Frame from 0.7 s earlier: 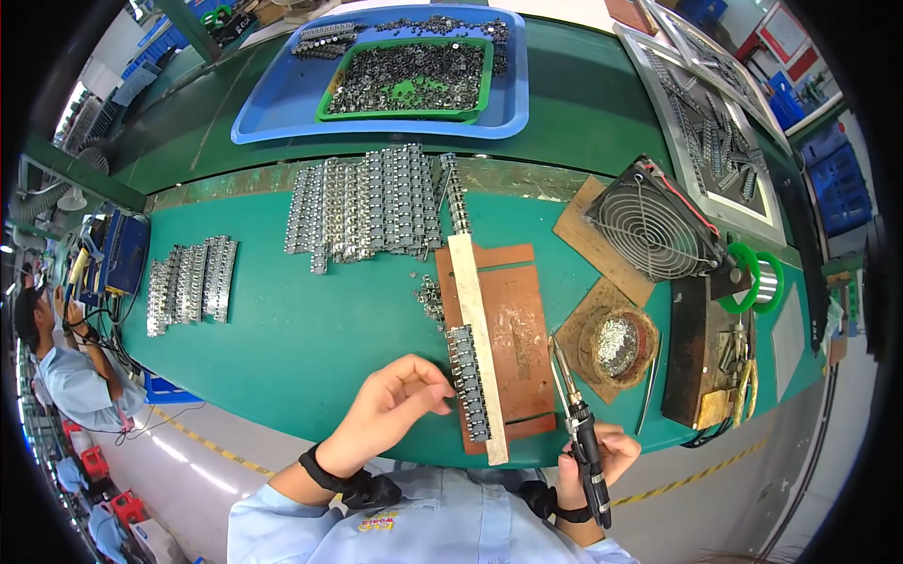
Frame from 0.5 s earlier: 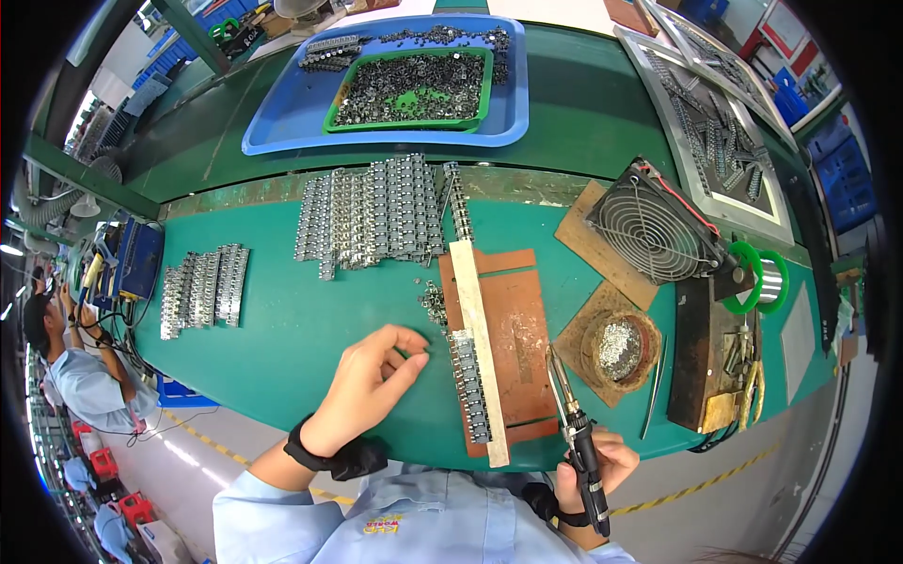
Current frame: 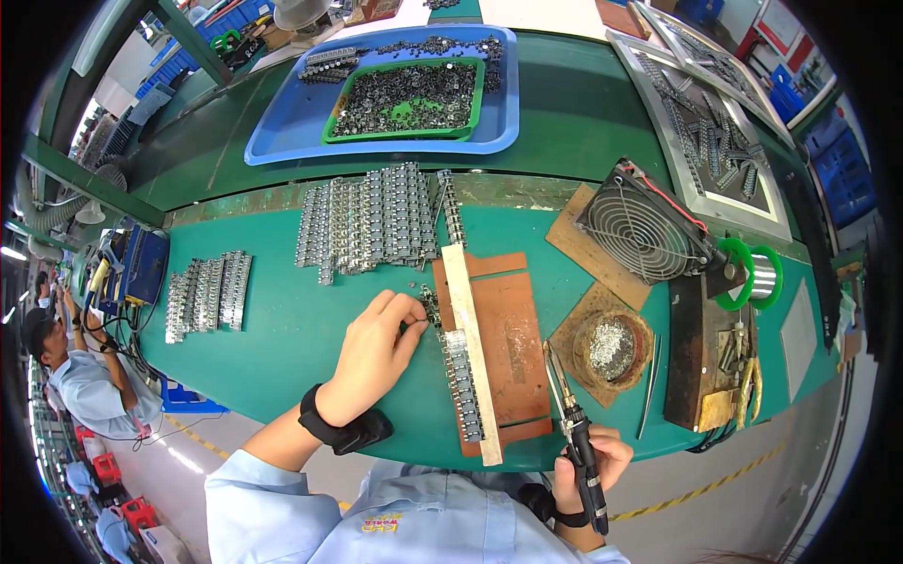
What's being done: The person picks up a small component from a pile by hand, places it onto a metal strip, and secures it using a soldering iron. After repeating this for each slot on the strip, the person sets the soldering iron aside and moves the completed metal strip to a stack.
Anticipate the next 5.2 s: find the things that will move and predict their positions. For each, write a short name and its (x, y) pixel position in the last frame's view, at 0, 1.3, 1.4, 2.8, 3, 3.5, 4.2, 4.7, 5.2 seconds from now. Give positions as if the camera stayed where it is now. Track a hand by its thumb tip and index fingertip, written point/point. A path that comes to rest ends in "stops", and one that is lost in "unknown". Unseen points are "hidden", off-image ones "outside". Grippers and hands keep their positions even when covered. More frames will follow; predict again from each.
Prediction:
black soldering iron: (577, 434) (577, 431) (577, 431) (537, 477) (537, 477) (538, 480) (592, 461) (586, 430) (586, 425)
left hand: (419, 330)/(415, 317) (451, 410)/(448, 405) (450, 411)/(448, 406) unknown
right hand: (553, 462)/(597, 440) (553, 455)/(596, 436) (555, 457)/(596, 435) (523, 514)/(558, 479) (523, 514)/(558, 480) (523, 512)/(558, 484) (562, 500)/(607, 469) (570, 465)/(606, 435) (570, 453)/(601, 426)

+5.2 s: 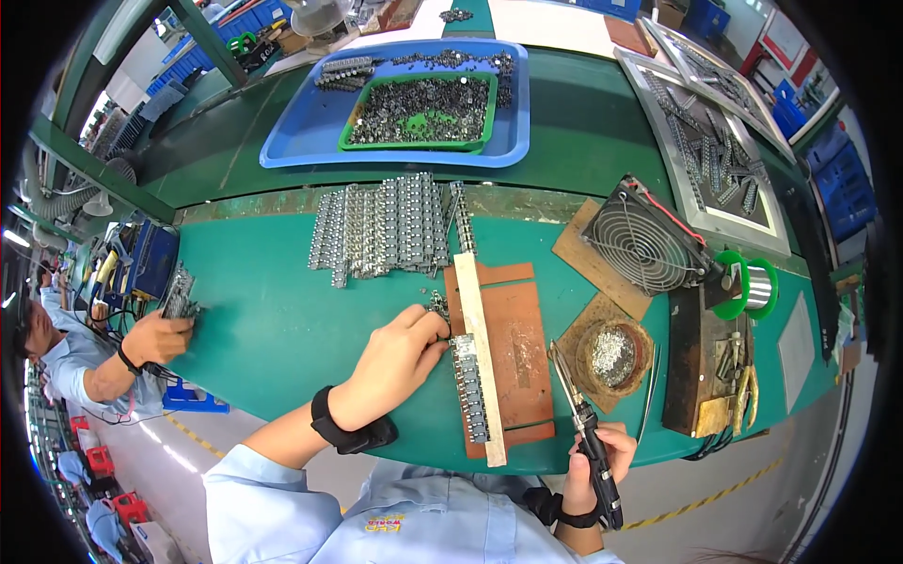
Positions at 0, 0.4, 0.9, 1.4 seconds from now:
left hand: (440, 346)/(441, 337) (429, 347)/(426, 344) (429, 374)/(432, 366) (430, 374)/(433, 363)

